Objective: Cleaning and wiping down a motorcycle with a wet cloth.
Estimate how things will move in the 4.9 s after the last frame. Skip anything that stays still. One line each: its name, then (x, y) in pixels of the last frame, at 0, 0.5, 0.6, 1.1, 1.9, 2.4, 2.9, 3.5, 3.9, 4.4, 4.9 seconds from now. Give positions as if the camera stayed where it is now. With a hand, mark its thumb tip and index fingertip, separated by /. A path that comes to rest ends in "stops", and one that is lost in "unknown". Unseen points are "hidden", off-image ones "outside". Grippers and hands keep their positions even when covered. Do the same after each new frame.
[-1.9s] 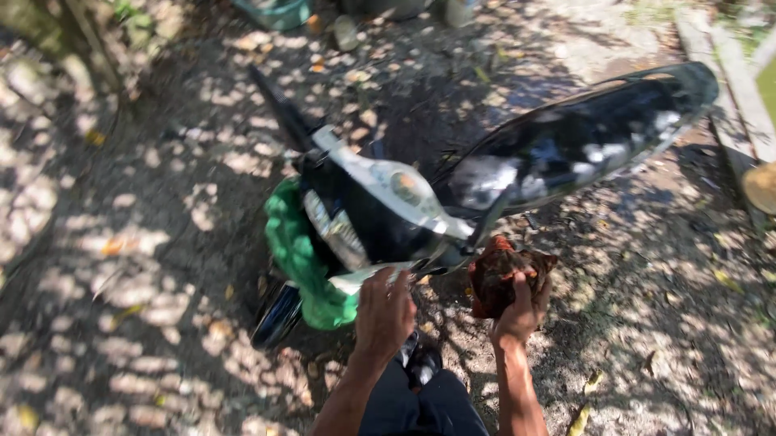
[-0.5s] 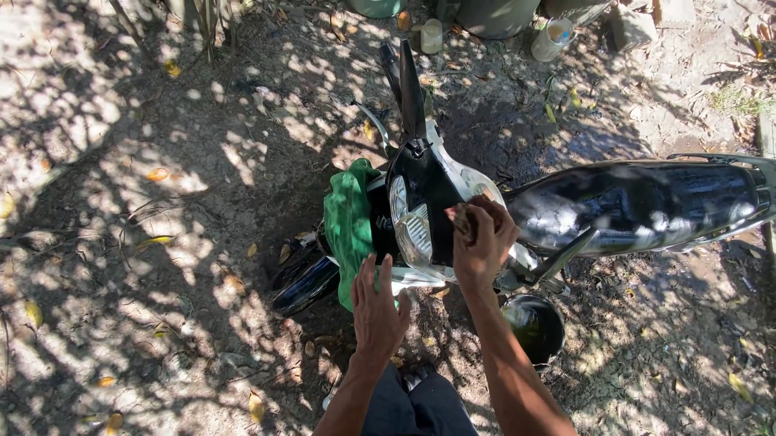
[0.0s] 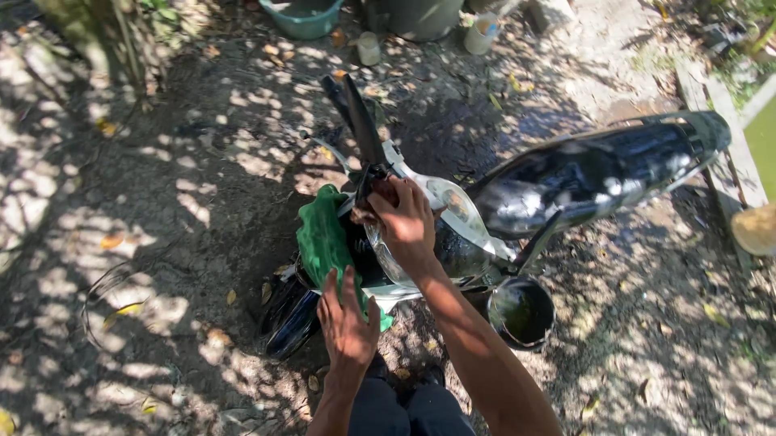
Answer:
red-brown wet cloth: (376, 200) (516, 285) (515, 279) (438, 165) (456, 168) (439, 143) (480, 171) (608, 370) (674, 415) (702, 327) (717, 268)
left hand: (372, 296)/(349, 267) (413, 293)/(400, 259) (430, 289)/(417, 253) (462, 260)/(437, 228) (485, 245)/(454, 215) (493, 252)/(456, 217) (490, 252)/(453, 215) (532, 379)/(528, 345) (598, 388)/(604, 358) (674, 346)/(666, 305) (686, 294)/(672, 257)
right hand: (377, 209)/(375, 194) (515, 280)/(521, 275) (516, 269)/(522, 263) (442, 178)/(436, 158) (464, 175)/(462, 162) (439, 156)/(443, 131) (483, 186)/(488, 171) (605, 375)/(620, 363) (671, 420)/(679, 412) (706, 337)/(714, 317) (722, 277)/(715, 268)

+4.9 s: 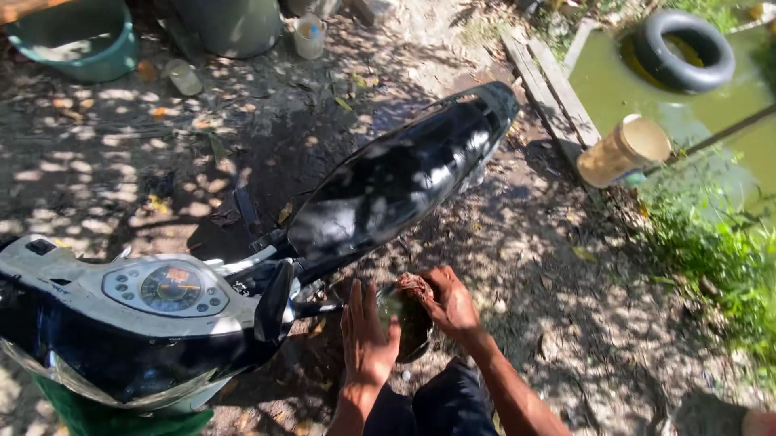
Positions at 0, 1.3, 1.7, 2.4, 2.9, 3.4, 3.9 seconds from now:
red-brown wet cloth: (415, 288) (423, 196) (467, 212) (524, 190) (525, 185) (500, 141) (459, 109)
left hand: (394, 323)/(368, 289) (440, 230)/(408, 241) (497, 237)/(471, 253) (551, 214)/(539, 231) (575, 203)/(578, 234) (589, 193)/(606, 220) (583, 163)/(600, 187)
right hand: (417, 298)/(415, 287) (431, 204)/(416, 198) (474, 211)/(460, 207) (534, 192)/(516, 193) (523, 182)/(504, 187) (505, 147)/(493, 142) (464, 114)/(455, 105)

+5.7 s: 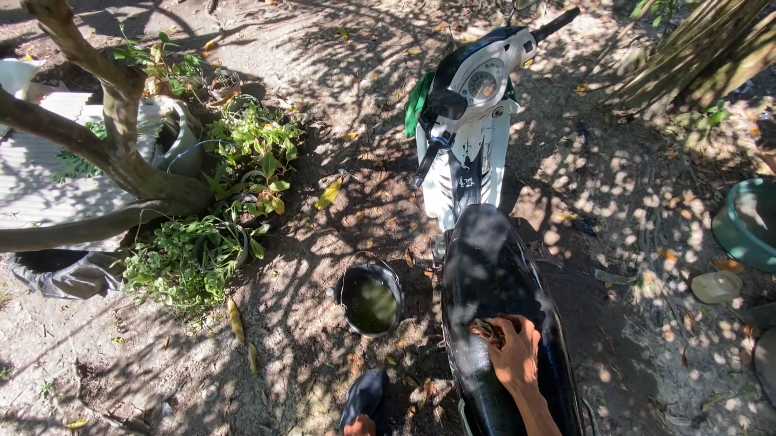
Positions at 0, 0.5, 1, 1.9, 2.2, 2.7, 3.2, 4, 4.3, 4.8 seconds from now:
red-brown wet cloth: (489, 331) (494, 338) (500, 353) (500, 355) (512, 365) (514, 371) (513, 369) (513, 362) (510, 365) (517, 372)
right hand: (489, 345)/(493, 320) (500, 350)/(502, 330) (502, 368)/(505, 345) (504, 371)/(507, 348) (510, 380)/(515, 355) (510, 389)/(519, 364) (509, 387)/(515, 363) (512, 381)/(515, 358) (509, 383)/(513, 360) (517, 387)/(519, 363)

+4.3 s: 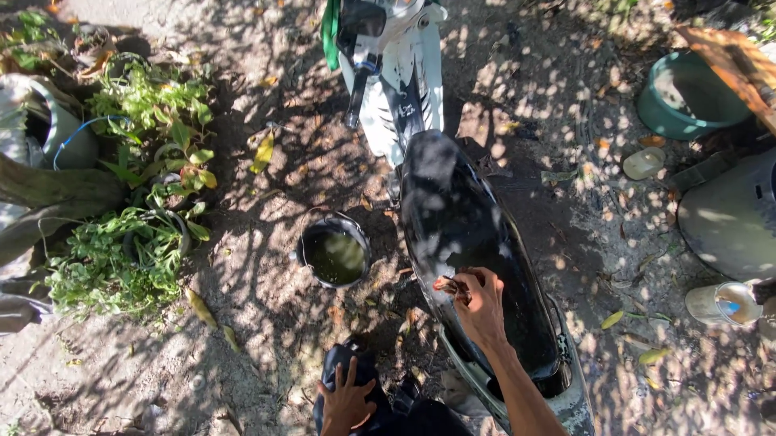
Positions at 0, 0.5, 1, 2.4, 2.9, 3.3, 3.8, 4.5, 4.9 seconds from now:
red-brown wet cloth: (453, 287) (461, 292) (461, 291) (465, 283) (465, 282) (467, 273) (463, 273) (438, 312) (439, 239)
left hand: (377, 410)/(373, 385) (372, 382)/(373, 375) (395, 341)/(384, 327) (369, 376)/(364, 385) (365, 378)/(360, 384) (365, 367)/(357, 381) (363, 381)/(358, 361) (343, 338)/(341, 310) (343, 353)/(353, 329)
right hand: (455, 304)/(456, 282) (462, 307)/(461, 283) (460, 305)/(461, 281) (466, 295)/(468, 273) (466, 296)/(469, 275) (470, 286)/(472, 263) (463, 288)/(466, 263) (419, 322)/(410, 315) (445, 252)/(435, 239)

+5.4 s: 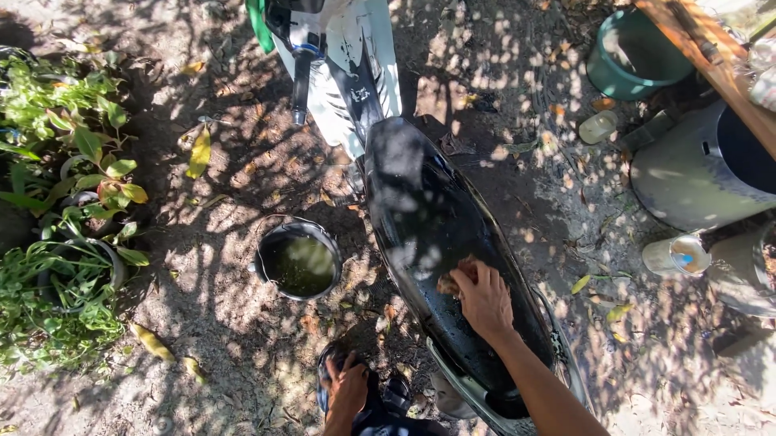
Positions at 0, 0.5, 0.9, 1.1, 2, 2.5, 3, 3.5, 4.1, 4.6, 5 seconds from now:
red-brown wet cloth: (458, 276) (459, 277) (468, 225) (464, 226) (448, 233) (450, 218) (446, 216) (441, 225) (445, 221) stops
left hand: (367, 378)/(367, 370) (361, 387)/(353, 391) (358, 382)/(360, 349) (363, 334)/(359, 314) (373, 314)/(360, 300) (368, 321)/(354, 304) (374, 319)/(360, 302) (381, 312)/(355, 298) (374, 311)/(359, 293) (382, 288)/(366, 268) (372, 301)/(354, 276)
right hand: (461, 295)/(452, 274) (451, 285)/(457, 268) (457, 235)/(459, 225) (456, 239)/(454, 229) (450, 240)/(442, 236) (445, 235)/(441, 230) (443, 228)/(442, 218) (440, 236)/(432, 232) (445, 237)/(438, 235) stops

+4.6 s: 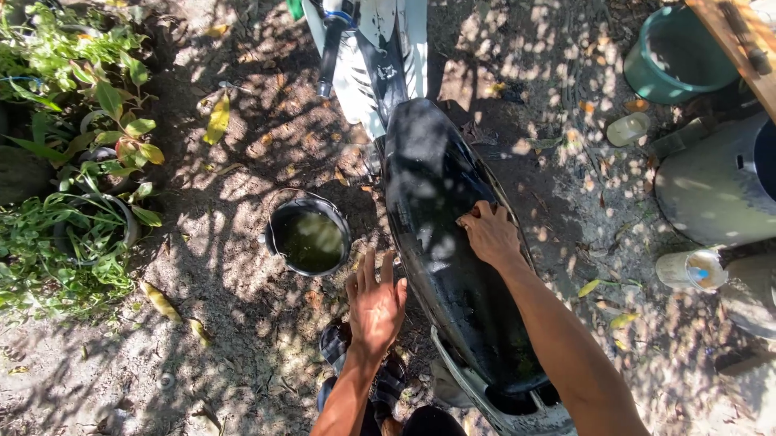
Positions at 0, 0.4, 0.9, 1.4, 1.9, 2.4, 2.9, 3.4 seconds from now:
left hand: (403, 278)/(387, 254) (389, 289)/(374, 261) (391, 290)/(375, 260) (387, 282)/(370, 257) (388, 272)/(371, 250) (388, 276)/(370, 252) (391, 272)/(375, 251) (400, 258)/(382, 229)

